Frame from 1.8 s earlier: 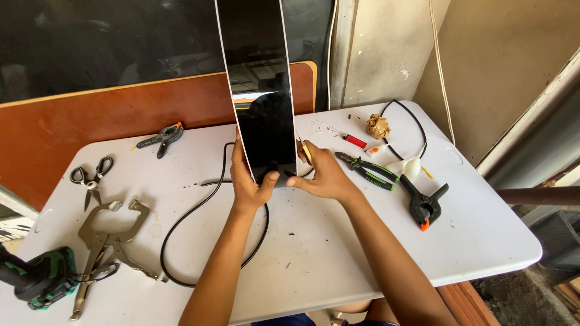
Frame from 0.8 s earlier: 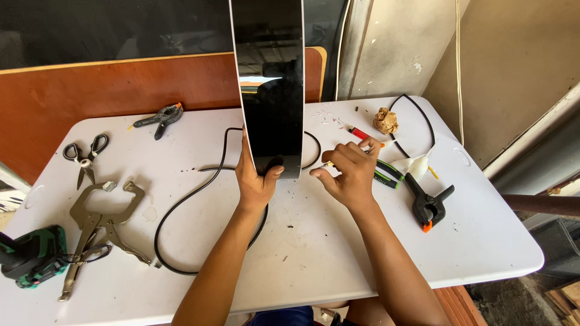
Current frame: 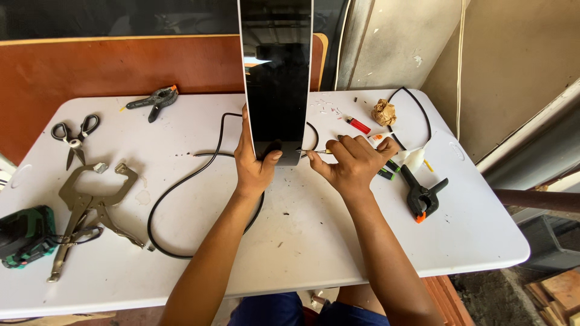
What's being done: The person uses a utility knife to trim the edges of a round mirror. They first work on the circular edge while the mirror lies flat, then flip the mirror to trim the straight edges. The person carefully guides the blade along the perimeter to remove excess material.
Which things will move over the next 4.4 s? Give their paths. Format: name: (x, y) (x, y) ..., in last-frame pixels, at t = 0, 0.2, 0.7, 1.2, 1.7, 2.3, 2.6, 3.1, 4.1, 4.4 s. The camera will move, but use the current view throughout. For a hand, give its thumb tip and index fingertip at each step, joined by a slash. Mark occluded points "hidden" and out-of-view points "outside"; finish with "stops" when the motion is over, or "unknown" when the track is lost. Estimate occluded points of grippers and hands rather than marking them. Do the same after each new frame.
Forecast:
right hand: (310, 146)/(329, 153) (308, 147)/(329, 154) (306, 147)/(327, 152) (304, 148)/(326, 153) (302, 148)/(323, 152) (305, 156)/(326, 157) (303, 148)/(325, 151) (306, 149)/(328, 155) (305, 157)/(326, 157) (304, 157)/(327, 158)

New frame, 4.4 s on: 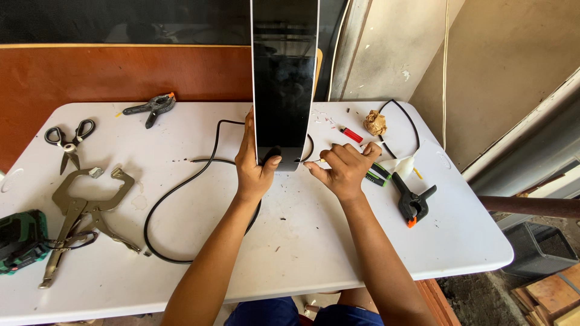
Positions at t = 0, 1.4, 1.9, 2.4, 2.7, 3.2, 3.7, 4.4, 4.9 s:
black glossy mirror with white edges: (284, 83) (282, 87) (283, 89) (281, 95) (281, 100) (281, 101) (282, 96) stops
right hand: (304, 160)/(325, 162) (305, 162)/(324, 163) (304, 163)/(324, 163) (305, 161)/(326, 162) (304, 161)/(326, 163) (304, 162)/(326, 163) (304, 169)/(325, 163) (320, 174)/(317, 150) (308, 162)/(314, 149)

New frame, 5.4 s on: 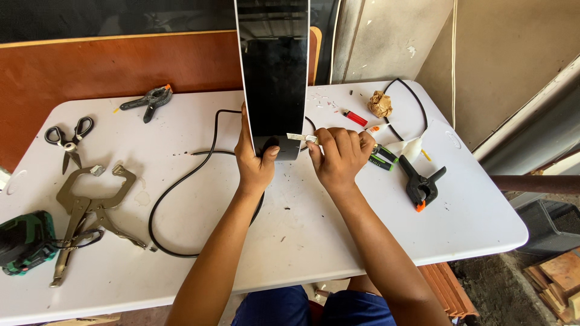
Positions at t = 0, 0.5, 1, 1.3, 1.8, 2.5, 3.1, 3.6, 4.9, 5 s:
yellow utility knife: (312, 139) (312, 139) (314, 138) (340, 125) (327, 139) (327, 142) (323, 142) (322, 143) (323, 148) (321, 148)
right hand: (306, 144)/(317, 133) (309, 144)/(321, 134) (308, 142)/(323, 133) (333, 126)/(344, 120) (324, 145)/(326, 133) (326, 147)/(325, 137) (322, 146)/(322, 138) (322, 147)/(321, 140) (318, 161)/(319, 144) (319, 160)/(319, 145)

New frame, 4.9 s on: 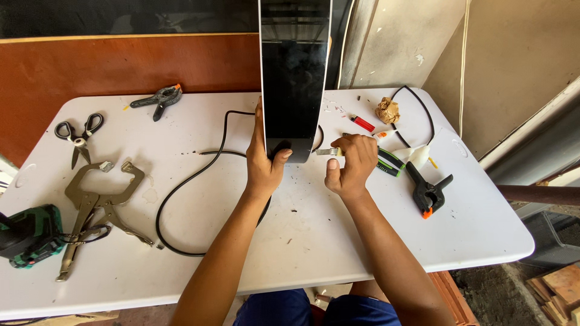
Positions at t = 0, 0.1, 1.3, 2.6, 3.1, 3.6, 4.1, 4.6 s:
yellow utility knife: (335, 151) (334, 151) (329, 108) (327, 142) (327, 157) (329, 159) (327, 163) (334, 170)
left hand: (291, 148)/(258, 107) (291, 148)/(258, 108) (292, 150)/(259, 108) (291, 151)/(258, 111) (291, 151)/(257, 110) (293, 167)/(258, 120) (290, 159)/(262, 120) (286, 153)/(261, 117)
right hand: (331, 164)/(332, 147) (332, 163)/(332, 148) (329, 106)/(338, 92) (324, 141)/(332, 131) (324, 159)/(325, 151) (305, 170)/(321, 161) (299, 172)/(315, 160) (305, 175)/(327, 172)

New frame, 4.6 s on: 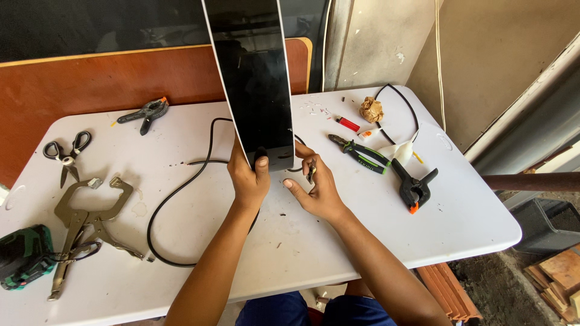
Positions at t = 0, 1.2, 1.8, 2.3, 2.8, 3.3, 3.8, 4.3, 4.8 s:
black glossy mirror with white edges: (256, 84) (271, 82) (260, 85) (264, 81) (270, 83) (270, 83) (271, 83) (279, 82) (277, 85)
yellow utility knife: (311, 171) (315, 152) (310, 148) (301, 143) (305, 143) (308, 141) stops
left hand: (264, 157)/(237, 125) (264, 129)/(239, 94) (274, 139)/(229, 101) (274, 134)/(231, 95) (276, 141)/(237, 99) (277, 143)/(238, 100) (277, 142)/(240, 100) (284, 143)/(247, 101) (281, 143)/(245, 102)
right hand: (283, 178)/(304, 174) (292, 150)/(308, 156) (310, 152)/(301, 152) (297, 146)/(305, 142) (299, 145)/(310, 142) (302, 142)/(313, 141) stops

